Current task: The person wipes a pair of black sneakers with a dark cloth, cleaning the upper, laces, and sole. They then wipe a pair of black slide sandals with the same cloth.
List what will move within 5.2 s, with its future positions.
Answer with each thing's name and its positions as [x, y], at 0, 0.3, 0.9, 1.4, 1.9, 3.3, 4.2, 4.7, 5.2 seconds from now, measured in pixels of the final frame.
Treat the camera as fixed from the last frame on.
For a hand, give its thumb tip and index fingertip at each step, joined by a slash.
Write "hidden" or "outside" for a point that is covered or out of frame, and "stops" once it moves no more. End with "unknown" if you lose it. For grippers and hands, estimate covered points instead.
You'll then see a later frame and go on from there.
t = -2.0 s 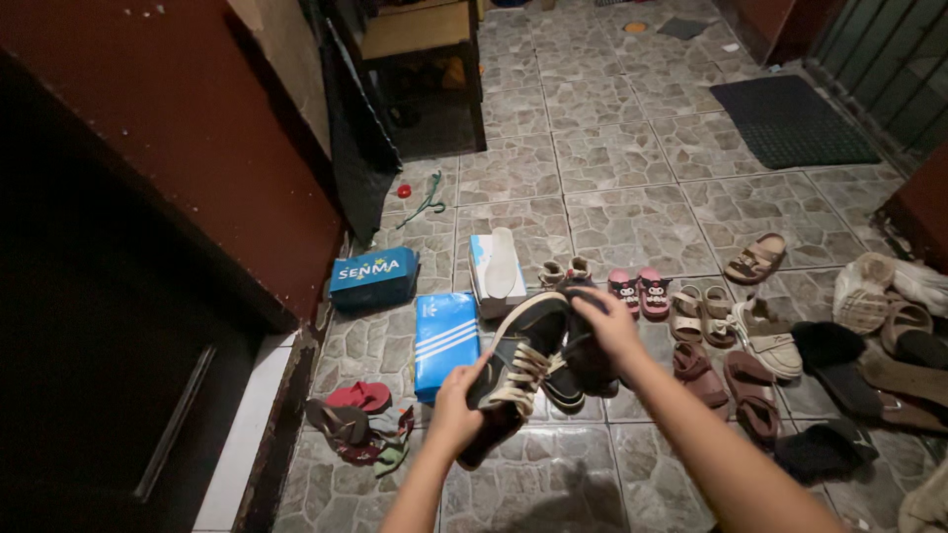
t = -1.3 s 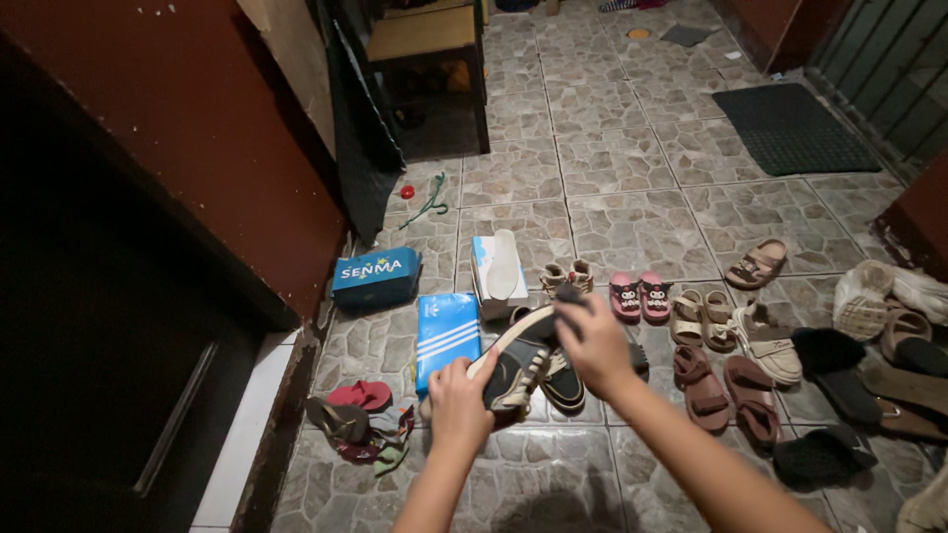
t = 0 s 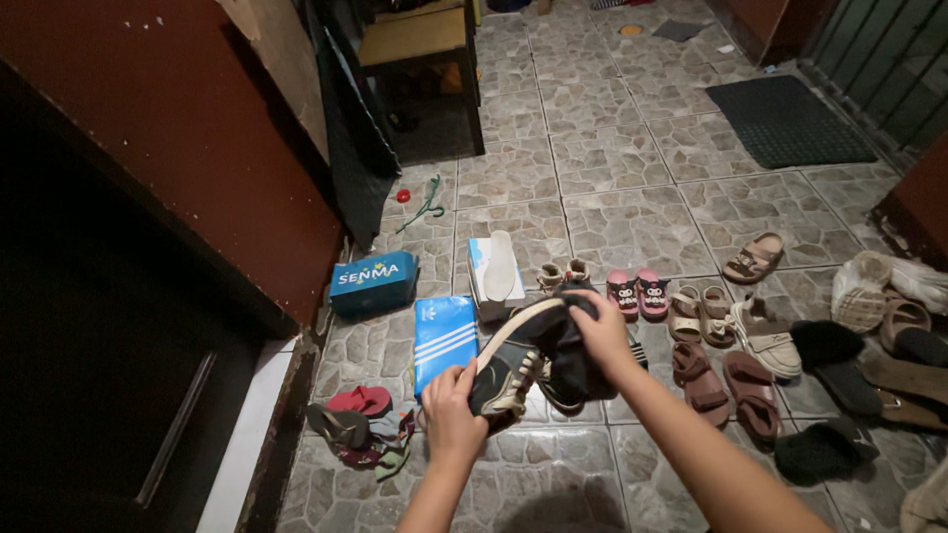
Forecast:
black sneaker with cream laces: [508, 366] [511, 365] [514, 376] [510, 376] [522, 396] [509, 418] stops
dark cloth: [578, 355] [569, 372] [551, 316] [576, 363] [569, 366] [509, 357] stops
left hand: [470, 413]/[471, 362] [487, 398]/[478, 358] [477, 410]/[484, 365] [487, 407]/[476, 367] [503, 450]/[497, 375] [495, 379]/[479, 355] stops
right hand: [572, 309]/[567, 293] [570, 311]/[564, 298] [551, 334]/[543, 316] [570, 308]/[562, 295] [539, 337]/[544, 305] [506, 365]/[502, 354] [503, 376]/[497, 363] stops

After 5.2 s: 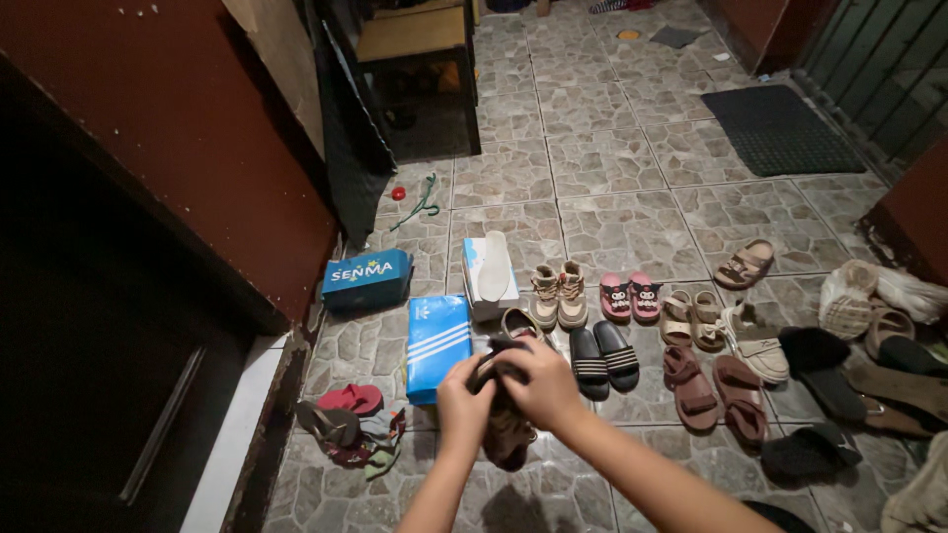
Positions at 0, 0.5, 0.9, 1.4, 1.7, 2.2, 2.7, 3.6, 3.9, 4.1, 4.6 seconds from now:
black sneaker with cream laces: [504, 416] [501, 410] [507, 395] [504, 393] [515, 404] [535, 421] [536, 422] [530, 424] [525, 421] stops
dark cloth: [504, 357] [500, 354] [547, 389] [551, 393] [564, 395] [536, 356] [539, 366] [544, 390] [529, 374] [584, 411] [551, 405]
left hand: [491, 379]/[482, 355] [491, 375]/[488, 352] [489, 373]/[480, 349] [477, 368]/[466, 344] [497, 381]/[482, 353] [482, 370]/[479, 359] [485, 374]/[484, 364] [480, 368]/[482, 365] [471, 361]/[464, 355] [475, 362]/[464, 355] [487, 389]/[474, 350]
right hand: [504, 373]/[500, 360] [501, 377]/[497, 362] [525, 345]/[523, 334] [515, 363]/[523, 335] [524, 368]/[520, 339] [521, 358]/[520, 328] [536, 358]/[529, 337] [539, 374]/[528, 360] [511, 385]/[517, 346] [506, 422]/[506, 372] [525, 410]/[515, 384]

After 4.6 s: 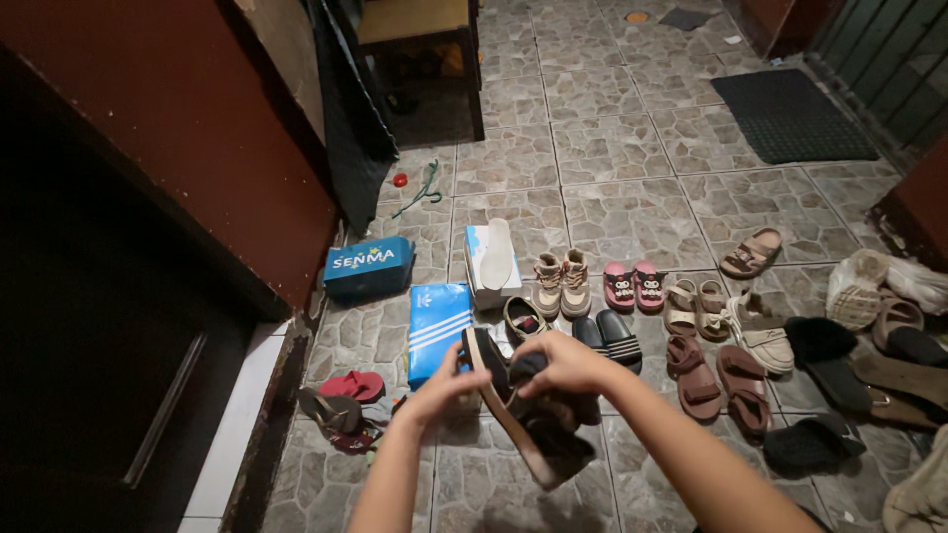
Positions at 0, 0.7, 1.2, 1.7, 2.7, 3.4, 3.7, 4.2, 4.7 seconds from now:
black sneaker with cream laces: [518, 413] [516, 400] [508, 383] [509, 362] [495, 331] [482, 326] stops
dark cloth: [551, 392] [508, 330] [531, 346] [600, 324] [546, 361] [516, 350] [516, 315] [531, 325] [552, 308]
left hand: [486, 376]/[474, 337] [487, 357]/[460, 327] [473, 350]/[450, 330] [464, 347]/[448, 334] [483, 356]/[452, 328] [465, 351]/[440, 333] [466, 349]/[435, 333] [459, 353]/[430, 338] [450, 356]/[425, 342]
right hand: [525, 397]/[515, 371] [505, 353]/[499, 331] [537, 336]/[526, 321] [592, 267]/[608, 242] [544, 320]/[547, 294] [511, 332]/[521, 290] [517, 347]/[501, 309] [535, 334]/[526, 295] [555, 323]/[550, 288]

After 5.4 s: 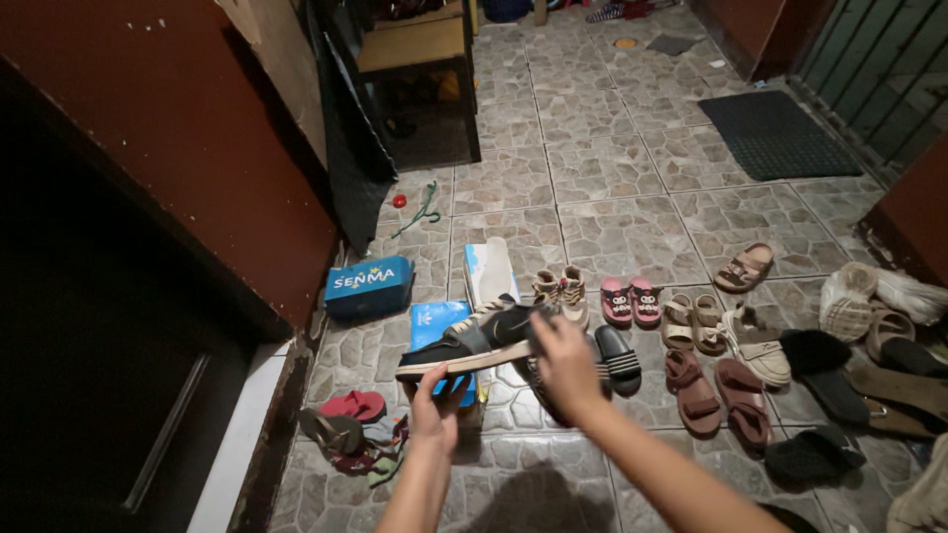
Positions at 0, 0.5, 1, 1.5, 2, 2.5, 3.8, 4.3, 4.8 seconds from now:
black sneaker with cream laces: [477, 341] [476, 335] [470, 332] [474, 326] [507, 324] [493, 416] [495, 439] stops
dark cloth: [539, 333] [539, 323] [542, 334] [547, 365] [555, 370] [544, 396] [539, 409] stops
left hand: [441, 370]/[439, 363] [440, 368]/[440, 360] [431, 369]/[427, 358] [411, 368]/[422, 364] [440, 370]/[398, 353] [492, 359]/[487, 349] [494, 358]/[483, 368] stops
right hand: [545, 353]/[536, 314] [547, 345]/[534, 314] [542, 355]/[535, 318] [599, 300]/[560, 303] [553, 315]/[559, 303] [520, 347]/[512, 321] [514, 351]/[515, 337] [518, 350]/[517, 338] [509, 359]/[509, 347]

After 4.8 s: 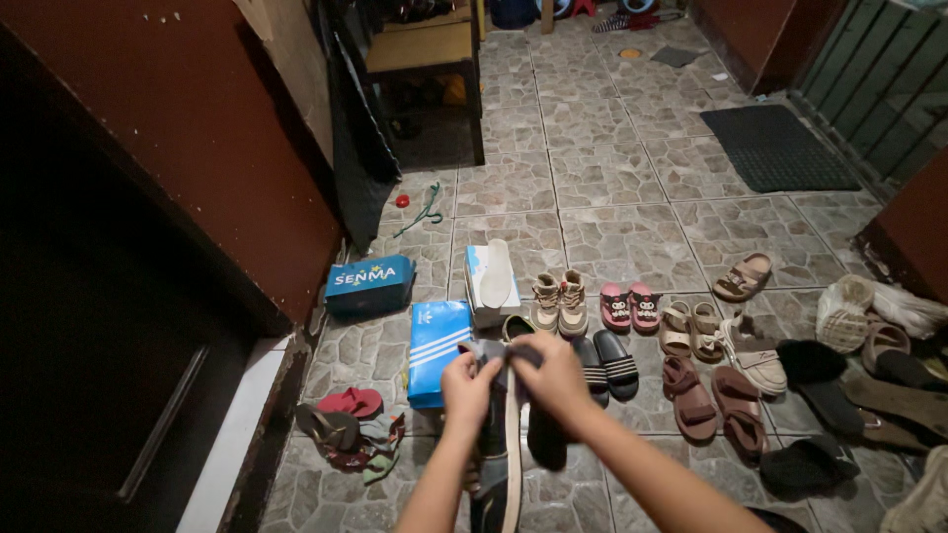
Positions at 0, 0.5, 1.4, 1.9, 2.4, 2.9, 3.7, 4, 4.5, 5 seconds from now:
dark cloth: [544, 415] [544, 423] [538, 421] [543, 416] [540, 411] [546, 402] [557, 407] [548, 413] [551, 395] [555, 395]
left hand: [498, 360]/[484, 373] [497, 362]/[487, 372] [496, 363]/[484, 368] [493, 361]/[485, 363] [487, 355]/[483, 363] [495, 358]/[490, 367] [504, 371]/[501, 365] [496, 366]/[493, 364] [523, 390]/[516, 379] [527, 404]/[518, 377]
right hand: [516, 359]/[516, 346] [515, 367]/[517, 354] [510, 385]/[509, 369] [514, 371]/[515, 357] [515, 372]/[515, 358] [520, 355]/[522, 343] [534, 344]/[533, 338] [518, 366]/[522, 349] [523, 353]/[524, 337] [525, 355]/[525, 339]

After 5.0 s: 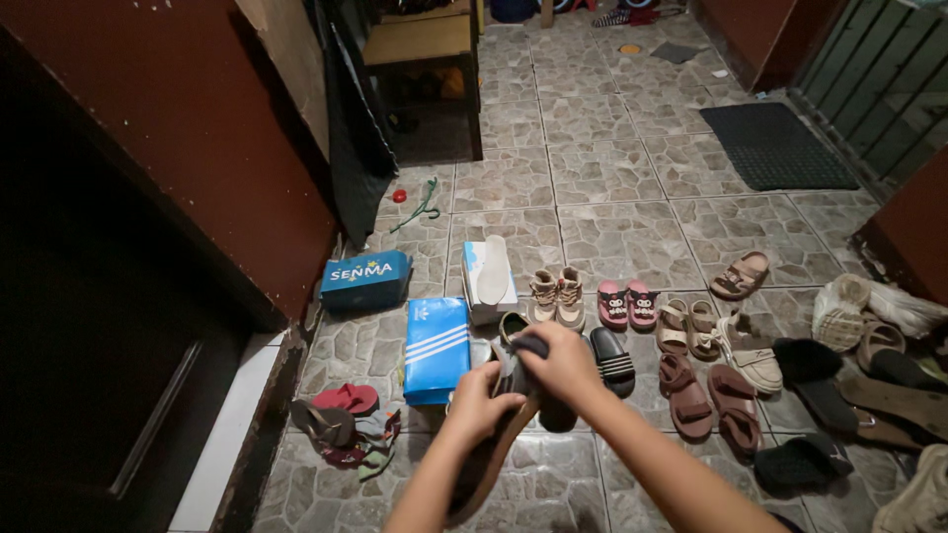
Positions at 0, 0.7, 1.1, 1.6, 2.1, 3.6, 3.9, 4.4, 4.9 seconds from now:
black sneaker with cream laces: [493, 437] [483, 439] [480, 433] [491, 434] [490, 433] [477, 382] [480, 378] [475, 353] [479, 341]
dark cloth: [550, 392] [532, 421] [535, 411] [540, 395] [539, 397] [541, 428] [535, 417] stops
left hand: [522, 401]/[512, 374] [498, 378]/[493, 357] [491, 366]/[481, 355] [499, 369]/[492, 358] [501, 372]/[495, 359] [491, 383]/[469, 353] [494, 384]/[476, 354] [490, 367]/[466, 347] [491, 365]/[471, 349]
right hand: [520, 353]/[520, 336] [501, 374]/[505, 359] [507, 376]/[509, 358] [521, 350]/[524, 335] [518, 355]/[521, 341] [515, 377]/[517, 367] [510, 374]/[512, 365] [506, 385]/[508, 368] [511, 377]/[515, 361]

